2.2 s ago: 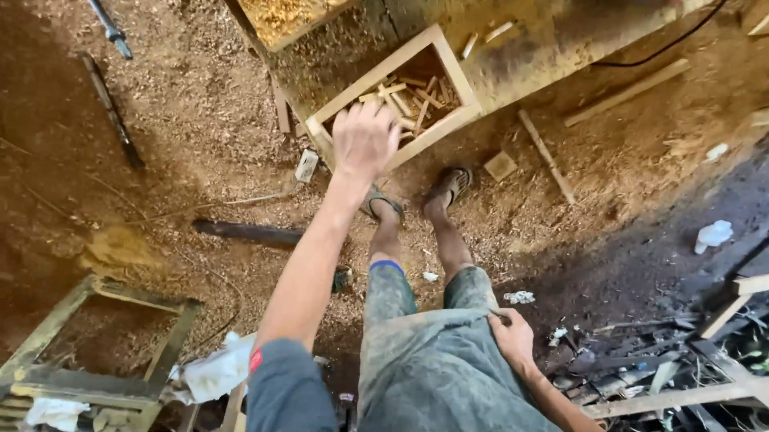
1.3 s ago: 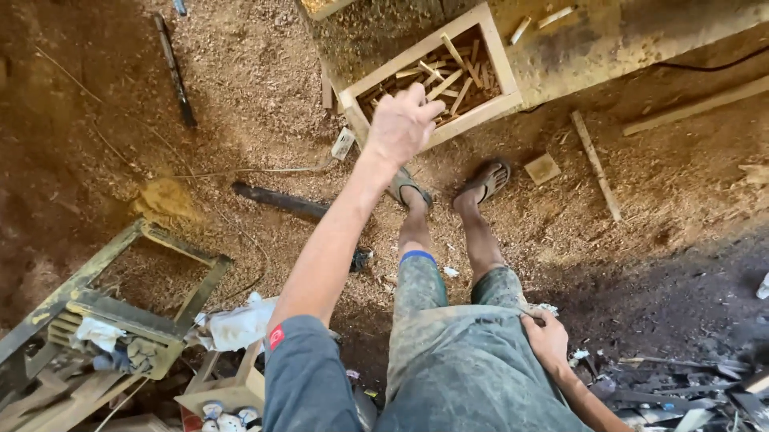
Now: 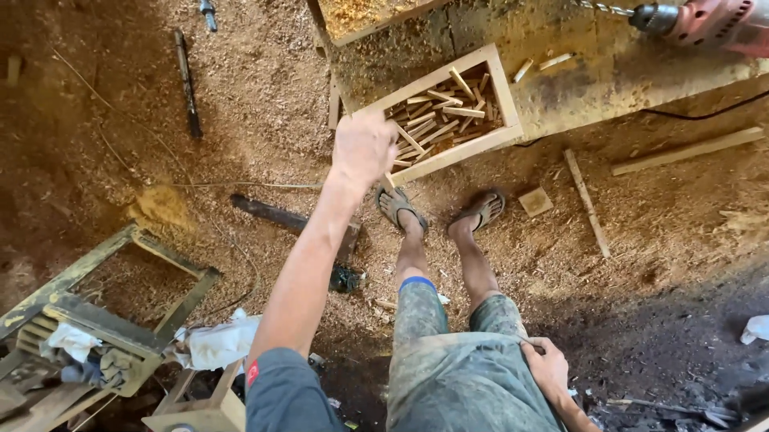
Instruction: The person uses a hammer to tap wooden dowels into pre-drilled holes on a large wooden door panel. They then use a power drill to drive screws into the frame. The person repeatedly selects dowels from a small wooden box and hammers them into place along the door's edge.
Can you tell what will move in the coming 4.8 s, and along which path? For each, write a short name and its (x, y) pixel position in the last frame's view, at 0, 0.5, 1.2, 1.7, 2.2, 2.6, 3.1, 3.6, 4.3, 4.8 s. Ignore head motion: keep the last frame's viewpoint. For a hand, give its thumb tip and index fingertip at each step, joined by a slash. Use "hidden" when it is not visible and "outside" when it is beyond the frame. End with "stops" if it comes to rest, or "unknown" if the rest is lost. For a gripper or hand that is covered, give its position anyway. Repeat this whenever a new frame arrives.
left hand: (395, 142)/(391, 139) (406, 135)/(403, 135) (394, 143)/(396, 145) (409, 182)/(408, 163) (391, 146)/(398, 113) (405, 151)/(411, 137) (419, 127)/(414, 117) (414, 130)/(415, 125) (412, 132)/(415, 124) (408, 99)/(416, 88)

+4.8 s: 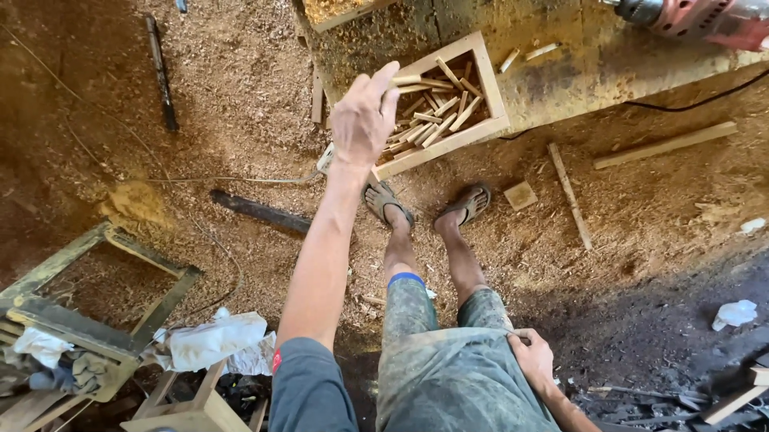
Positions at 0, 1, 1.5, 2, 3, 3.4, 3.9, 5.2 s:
short wooden dowel: (406, 80) (403, 49) (402, 32) stops
left hand: (392, 87)/(400, 76) (374, 110)/(376, 113) (379, 107)/(382, 107) (399, 142)/(404, 137) (396, 80)/(402, 94) (370, 104)/(376, 115) (409, 140)/(409, 132) (398, 142)/(401, 117)

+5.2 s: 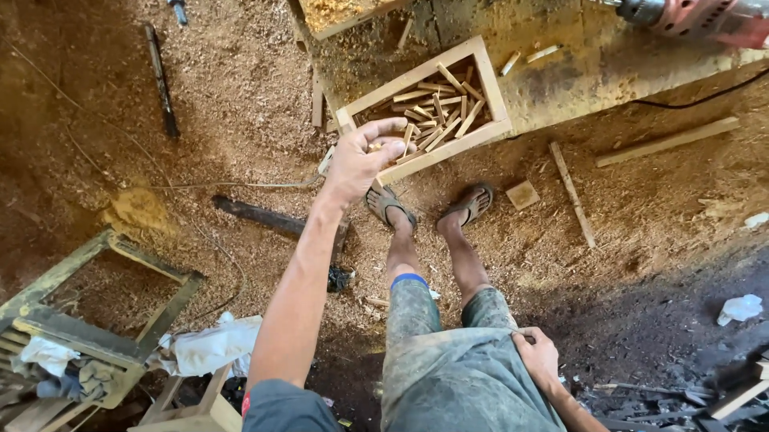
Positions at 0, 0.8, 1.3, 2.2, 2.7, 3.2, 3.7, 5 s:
handful of wooden dowels: (376, 148) (343, 101) hidden hidden hidden (398, 161) (396, 109) (409, 146)
left hand: (404, 149)/(406, 124) (360, 95)/(378, 83) (373, 143)/(388, 137) (412, 135)/(406, 131) (422, 144)/(420, 136) (429, 160)/(432, 144) (428, 106)/(425, 96) (420, 152)/(425, 149)

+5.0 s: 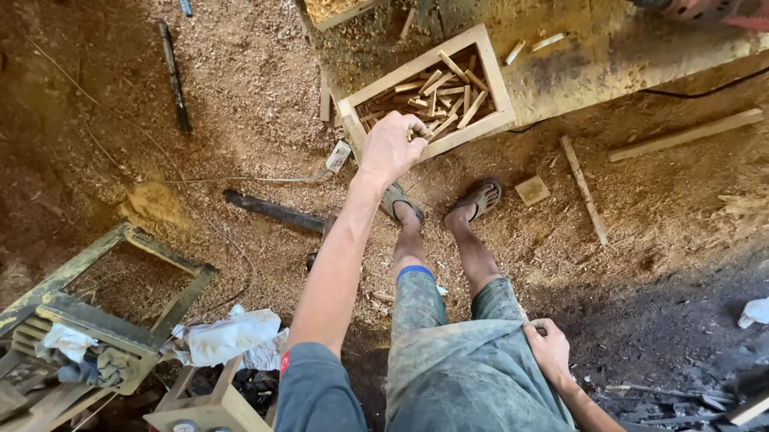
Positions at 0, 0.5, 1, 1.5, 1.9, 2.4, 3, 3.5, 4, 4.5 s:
handful of wooden dowels: (411, 134) (369, 115) (416, 132) (405, 150) (399, 169) (392, 171) (443, 239) (425, 297) (288, 288) (257, 291)
short wooden dowel: hidden hidden hidden (441, 135) (437, 151) (425, 153) (465, 236) hidden hidden hidden
left hand: (421, 140)/(427, 137) (403, 107)/(407, 97) (426, 135)/(427, 135) (437, 155)/(438, 140) (432, 166)/(434, 142) (423, 165)/(432, 156) (467, 238)/(468, 233) (435, 306)/(435, 299) (302, 291)/(298, 282) (274, 283)/(275, 269)
right hand: (528, 326)/(527, 328) (528, 327)/(527, 329) (528, 326)/(528, 328) (530, 325)/(529, 327) (533, 322)/(531, 325) (533, 323)/(532, 326) (533, 323)/(533, 327) (495, 312)/(507, 319) (439, 284)/(455, 279) (388, 268)/(394, 257)

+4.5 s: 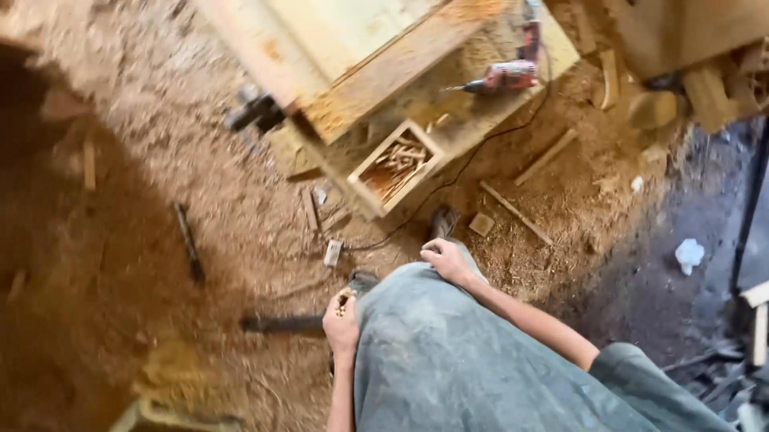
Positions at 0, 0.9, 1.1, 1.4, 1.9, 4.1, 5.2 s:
claw hammer with dark wooden handle: hidden hidden hidden hidden hidden outside (170, 173)
handful of wooden dowels: (341, 308) (364, 313) (324, 361) (243, 369) (38, 253) hidden outside
left hand: (353, 295)/(349, 289) (370, 292)/(363, 295) (329, 340)/(320, 346) (253, 346)/(244, 354) (53, 229)/(50, 230) outside outside
right hand: (422, 253)/(422, 250) (502, 188)/(503, 187) (426, 200)/(428, 196) (342, 233)/(344, 228) (222, 165)/(223, 170) outside (194, 160)/(197, 167)

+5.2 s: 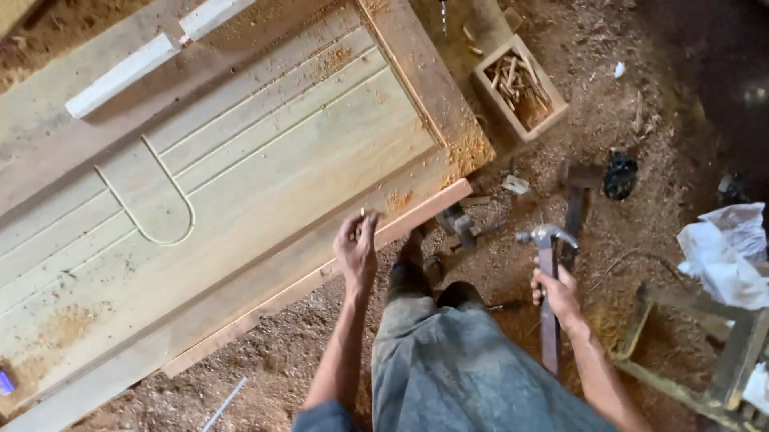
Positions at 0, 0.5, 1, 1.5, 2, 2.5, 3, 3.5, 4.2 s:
claw hammer with dark wooden handle: (548, 288) (482, 103) outside outside outside outside outside outside (425, 48)
handful of wooden dowels: (357, 230) hidden hidden hidden hidden outside outside (308, 1) outside
short wooden dowel: (363, 214) outside outside outside outside hidden hidden hidden hidden
left hand: (376, 210)/(373, 208) outside outside outside outside outside outside outside outside
right hand: (534, 269)/(535, 268) (473, 100)/(480, 64) outside outside outside outside outside outside (419, 58)/(418, 23)

